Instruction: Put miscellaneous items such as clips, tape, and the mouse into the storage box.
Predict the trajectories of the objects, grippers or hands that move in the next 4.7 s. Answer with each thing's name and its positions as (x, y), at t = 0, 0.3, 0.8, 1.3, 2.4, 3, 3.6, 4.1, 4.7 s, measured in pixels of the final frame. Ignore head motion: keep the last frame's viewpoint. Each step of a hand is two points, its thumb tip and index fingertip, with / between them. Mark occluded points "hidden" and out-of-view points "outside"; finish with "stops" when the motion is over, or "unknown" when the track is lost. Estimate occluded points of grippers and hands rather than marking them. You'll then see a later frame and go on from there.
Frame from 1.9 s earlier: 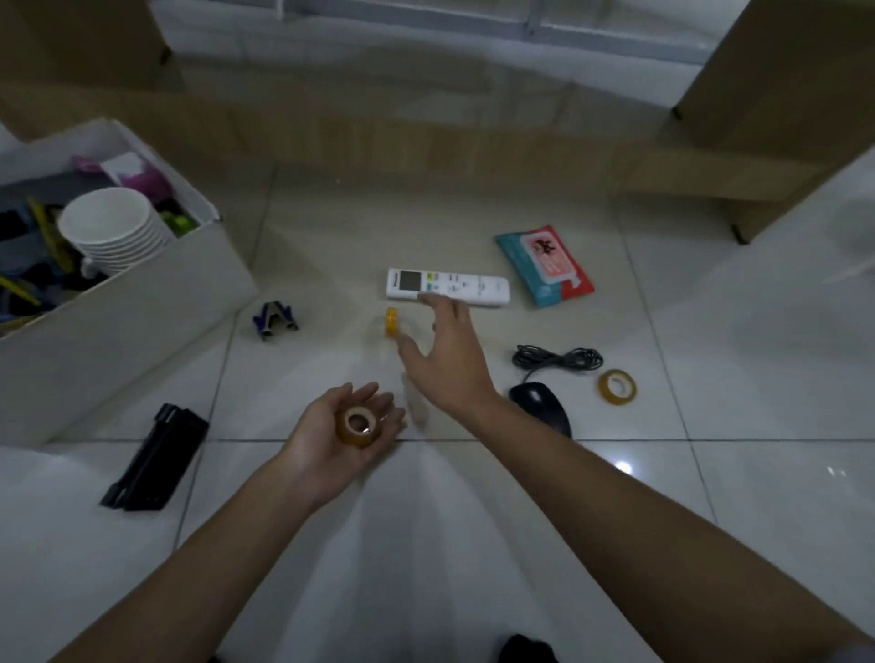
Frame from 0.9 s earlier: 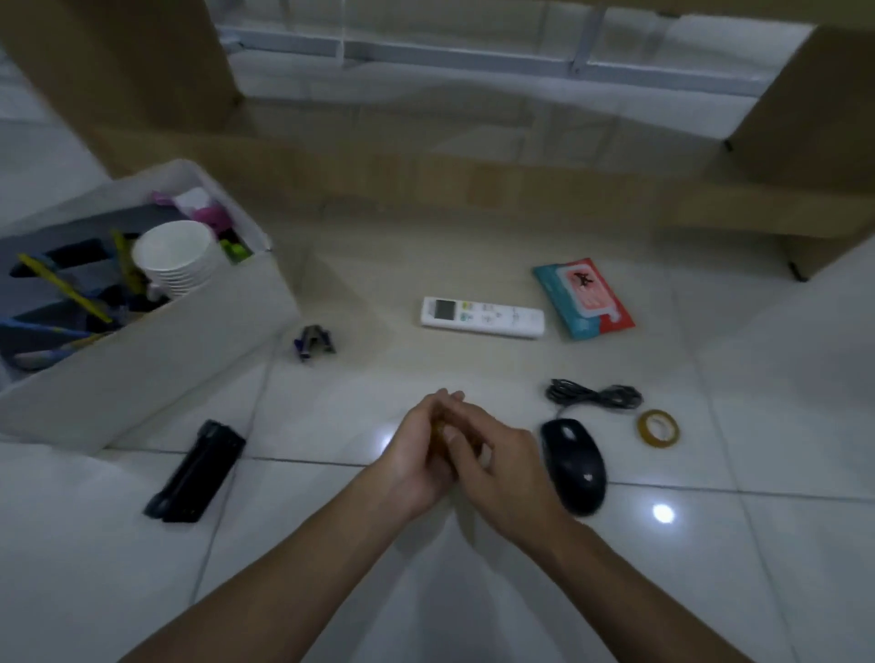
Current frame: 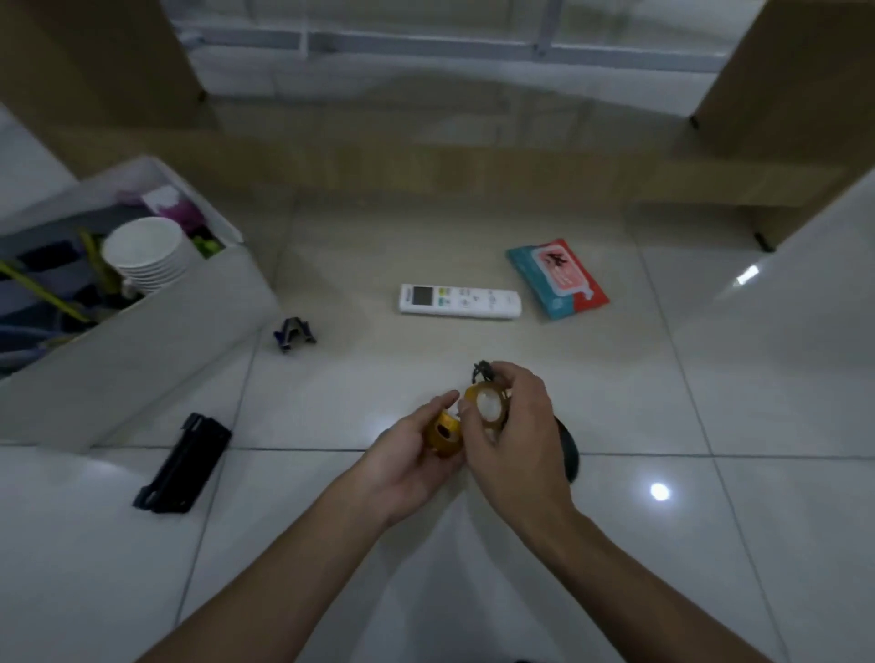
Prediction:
small amber tape roll: (440, 440) (368, 439) (179, 398) outside hidden hidden hidden hidden hidden
small yellow tape roll: (448, 425) (374, 420) (199, 396) outside hidden hidden hidden hidden hidden
wide-ring amber tape roll: (487, 406) (367, 422) (106, 383) outside hidden hidden hidden hidden hidden
blue staple remover: (294, 332) (294, 332) (294, 332) (294, 332) (294, 332) (294, 332) (285, 333) outside hidden
left hand: (459, 400)/(480, 400) (374, 398)/(415, 404) (155, 356)/(234, 355) outside (97, 299)/(112, 282) (200, 348)/(222, 339) (173, 376)/(186, 359) outside outside
right hand: (466, 400)/(491, 360) (369, 423)/(367, 396) (163, 415)/(125, 363) outside (125, 203)/(146, 203) (222, 246)/(209, 254) (263, 343)/(285, 330) outside outside

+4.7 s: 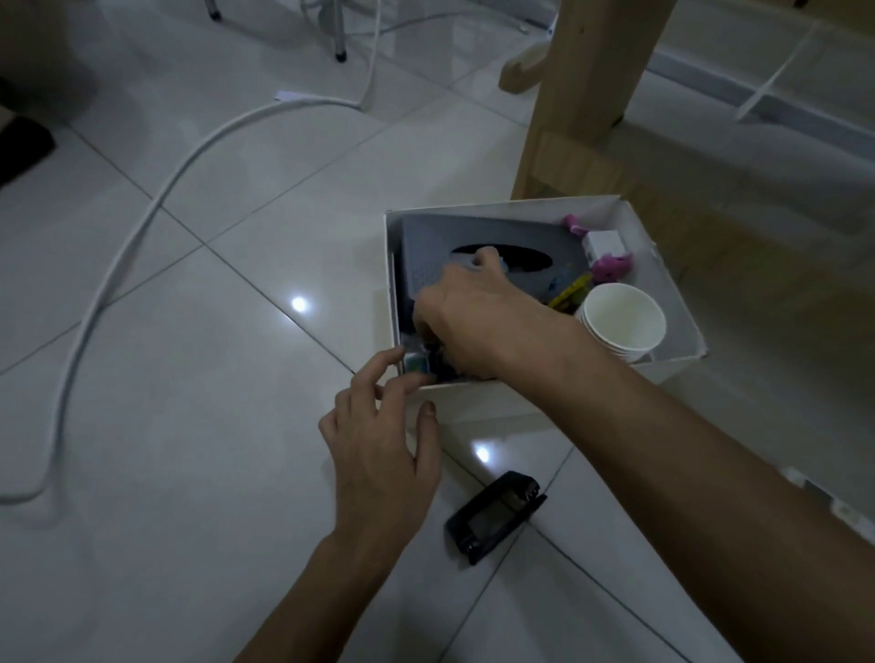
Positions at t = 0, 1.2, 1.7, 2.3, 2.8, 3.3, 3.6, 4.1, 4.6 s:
black wired mouse: hidden outside outside (445, 354) (462, 341) (452, 354) (433, 359) (441, 357) (446, 368)
left hand: (426, 410)/(425, 380) outside (812, 587)/(792, 578) (433, 302)/(434, 333) (436, 321)/(415, 318) (425, 325)/(406, 337) (433, 371)/(410, 348) (427, 354)/(403, 347) (517, 523)/(502, 510)
right hand: (461, 333)/(445, 331) outside (859, 609)/(827, 552) (441, 314)/(437, 323) (455, 346)/(447, 337) (464, 364)/(446, 356) (471, 355)/(450, 346) (482, 354)/(454, 349) (551, 552)/(528, 493)

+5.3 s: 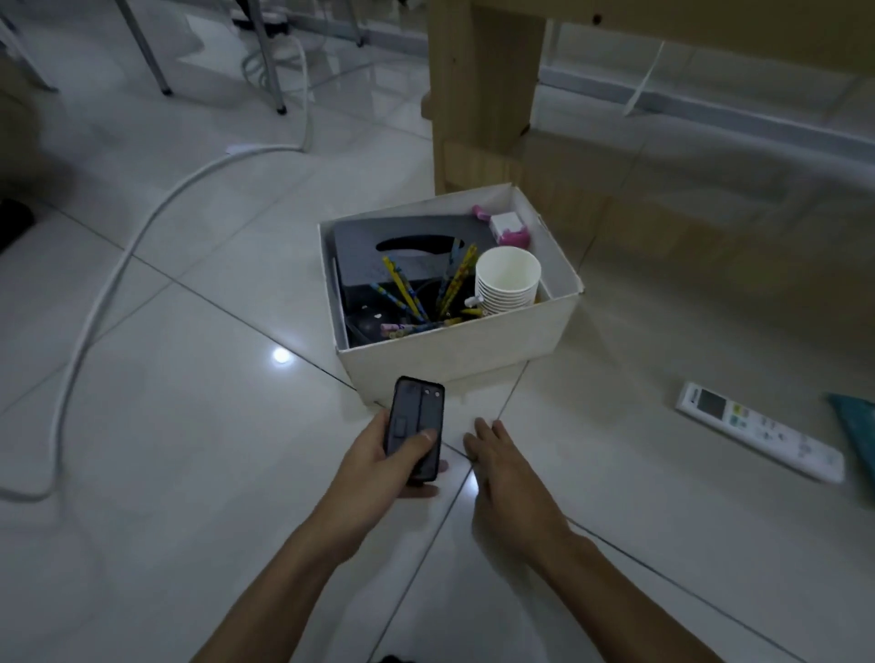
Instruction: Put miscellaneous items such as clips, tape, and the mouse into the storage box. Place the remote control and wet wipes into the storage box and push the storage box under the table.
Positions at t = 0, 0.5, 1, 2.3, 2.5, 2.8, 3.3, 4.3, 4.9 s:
black hole punch: (414, 429) (346, 286) (359, 291) (353, 303) stops
white remote control: (760, 432) (760, 432) (760, 432) (760, 432) (745, 421) (642, 420) (500, 164) (412, 233) (412, 233)
red and teal wet wipes pack: (859, 431) (859, 431) (859, 431) (859, 431) (859, 431) (859, 431) (859, 431) (859, 431) outside
left hand: (427, 428)/(431, 416) (388, 291)/(350, 278) (334, 283)/(345, 269) (599, 454)/(614, 433) (636, 461)/(638, 440) (632, 449)/(634, 441) (508, 459)/(499, 421) (589, 419)/(602, 412) (781, 487)/(800, 478)
right hand: (489, 480)/(468, 427) (475, 456)/(456, 425) (473, 457)/(455, 423) (700, 439)/(710, 392) (749, 446)/(767, 398) (654, 441)/(672, 413) (518, 193)/(515, 140) (701, 381)/(686, 364) (873, 453)/outside

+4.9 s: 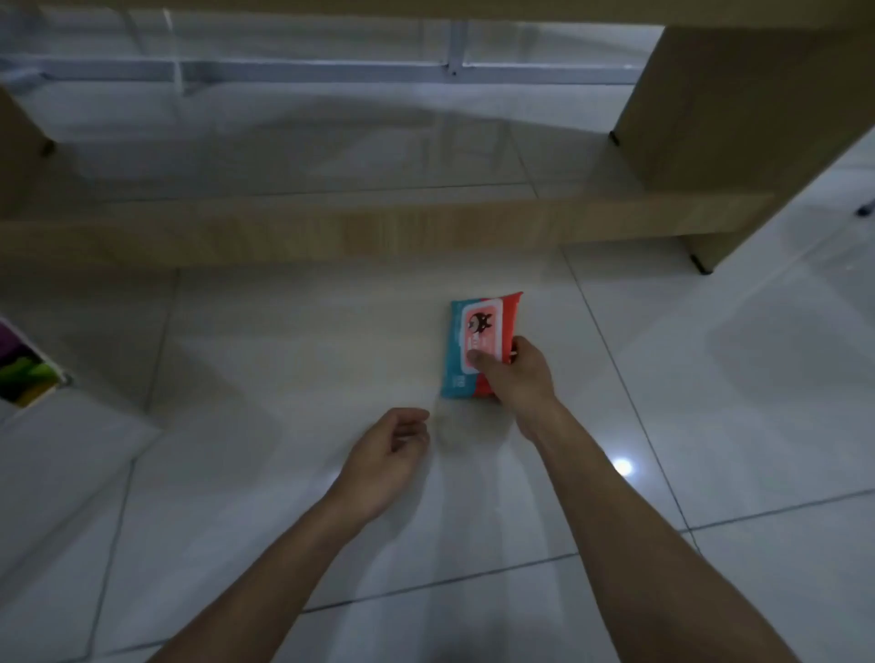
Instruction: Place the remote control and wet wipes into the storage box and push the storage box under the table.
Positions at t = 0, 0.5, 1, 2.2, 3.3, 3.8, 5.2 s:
red and teal wet wipes pack: (481, 346) (27, 328) outside (314, 297) stops
white storage box: (48, 437) (48, 437) (48, 437) outside (227, 359) (221, 352) (221, 352)
left hand: (420, 436)/(429, 417) (37, 481)/(32, 454) outside outside (111, 429)/(68, 436) (68, 493)/(70, 480) outside
right hand: (470, 357)/(484, 348) (3, 329)/outside outside (147, 448)/(126, 382) (406, 366)/(397, 314) (240, 447)/(235, 412) (99, 574)/(58, 572)

